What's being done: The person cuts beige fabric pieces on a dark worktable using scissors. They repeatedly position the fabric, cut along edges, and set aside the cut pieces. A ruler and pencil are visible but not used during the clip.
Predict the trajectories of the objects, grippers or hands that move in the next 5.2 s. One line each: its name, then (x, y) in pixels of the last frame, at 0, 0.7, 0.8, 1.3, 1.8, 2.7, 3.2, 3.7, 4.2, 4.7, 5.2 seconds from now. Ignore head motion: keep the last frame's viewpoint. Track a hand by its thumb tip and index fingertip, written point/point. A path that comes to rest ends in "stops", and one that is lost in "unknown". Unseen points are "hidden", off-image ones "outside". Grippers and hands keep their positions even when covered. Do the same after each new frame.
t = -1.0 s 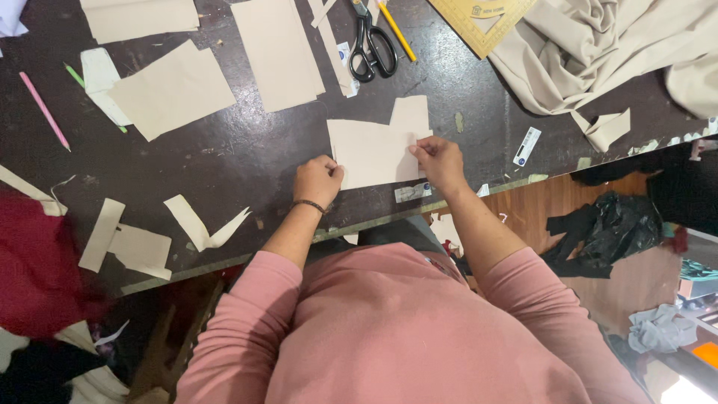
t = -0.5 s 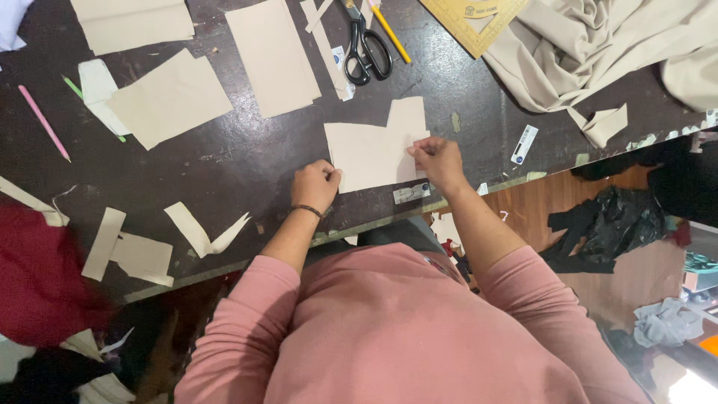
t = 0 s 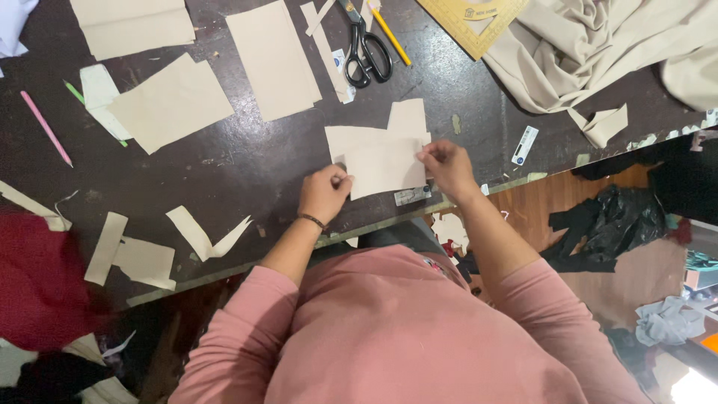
notched beige fabric piece: (377, 137) (383, 157) (382, 157) (379, 158) (380, 158) (372, 157) (329, 160) (320, 164) stops
small rectangular beige fabric piece: (385, 167) (477, 152) (477, 152) (477, 152) (477, 152) (477, 152) (473, 152) (425, 164) (351, 215) (321, 221) (323, 206)
left hand: (349, 181)/(347, 178) (341, 153)/(336, 152) (341, 155)/(336, 151) (339, 152)/(337, 146) (335, 152)/(334, 148) (325, 148)/(318, 148) (297, 187)/(293, 170) (350, 192)/(346, 156) (330, 217)/(329, 205) (291, 219)/(286, 221) (287, 207)/(281, 204)
right hand: (417, 156)/(421, 154) (423, 139)/(418, 132) (416, 138)/(414, 131) (416, 145)/(418, 140) (418, 146)/(417, 138) (345, 210)/(333, 174) (467, 132)/(461, 126) (455, 181)/(456, 167) (380, 214)/(385, 204) (356, 219)/(363, 210) (362, 198)/(368, 183)

